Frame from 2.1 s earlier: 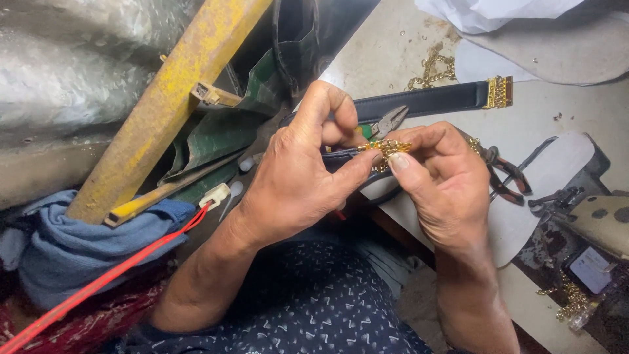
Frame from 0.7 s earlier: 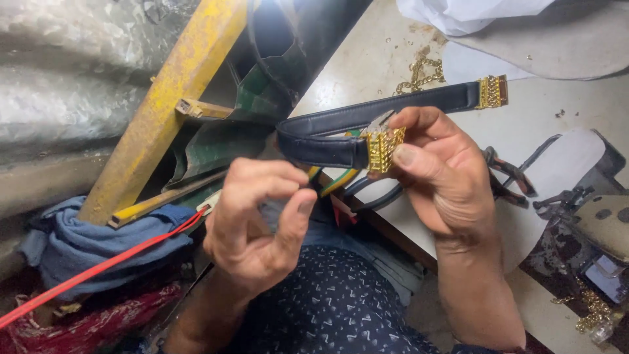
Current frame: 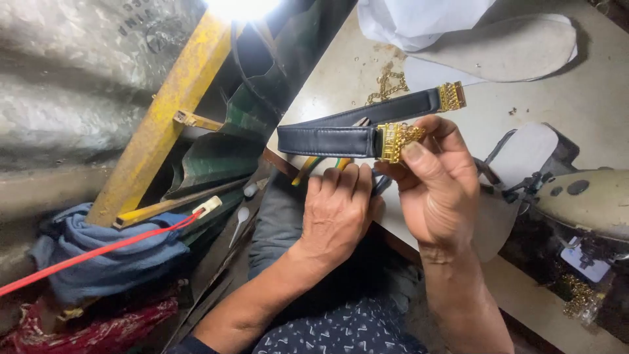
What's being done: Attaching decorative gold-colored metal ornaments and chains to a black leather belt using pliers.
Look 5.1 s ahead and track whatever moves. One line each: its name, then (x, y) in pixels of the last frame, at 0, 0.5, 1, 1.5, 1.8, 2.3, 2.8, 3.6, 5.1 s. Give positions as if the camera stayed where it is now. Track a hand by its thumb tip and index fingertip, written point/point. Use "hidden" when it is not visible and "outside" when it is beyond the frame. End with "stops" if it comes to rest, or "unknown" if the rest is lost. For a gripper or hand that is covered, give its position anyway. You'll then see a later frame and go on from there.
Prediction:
black leather belt with gold ends: (324, 125) (322, 126) (307, 120) (294, 115) (292, 117) stops
blue-handled cutting pliers: (379, 184) (357, 193) (314, 233) (307, 194) (294, 218) (293, 176) (290, 178) (288, 182) (295, 179)
left hand: (374, 192)/(365, 167) (361, 206)/(347, 186) (301, 241)/(312, 266) (279, 209)/(303, 228) (288, 222)/(304, 232) (276, 192)/(274, 168) (268, 190)/(267, 168) (261, 192)/(264, 172) (266, 189)/(268, 163)
right hand: (408, 148)/(420, 123) (397, 157)/(409, 135) (363, 151)/(375, 128) (331, 141)/(339, 119) (331, 138)/(340, 116) (329, 138)/(342, 120) (329, 145)/(343, 125) (327, 152)/(337, 134) (332, 149)/(341, 131)

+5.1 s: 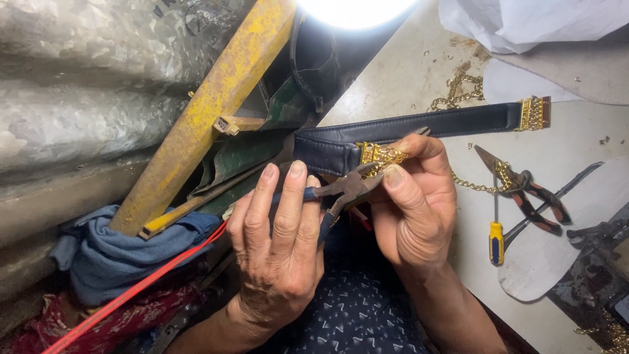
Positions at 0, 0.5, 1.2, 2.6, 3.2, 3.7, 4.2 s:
blue-handled cutting pliers: (336, 195) (334, 196) (333, 199) (326, 201) (313, 206) (294, 224) (310, 188)
left hand: (311, 220)/(313, 183) (305, 206)/(309, 183) (308, 207)/(303, 188) (301, 208)/(299, 190) (291, 220)/(286, 197) (299, 245)/(296, 224) (336, 219)/(342, 204)
right hand: (389, 173)/(403, 152) (389, 179)/(405, 158) (385, 180)/(405, 161) (377, 181)/(400, 168) (362, 184)/(382, 174) (365, 191)/(380, 176) (378, 229)/(392, 214)

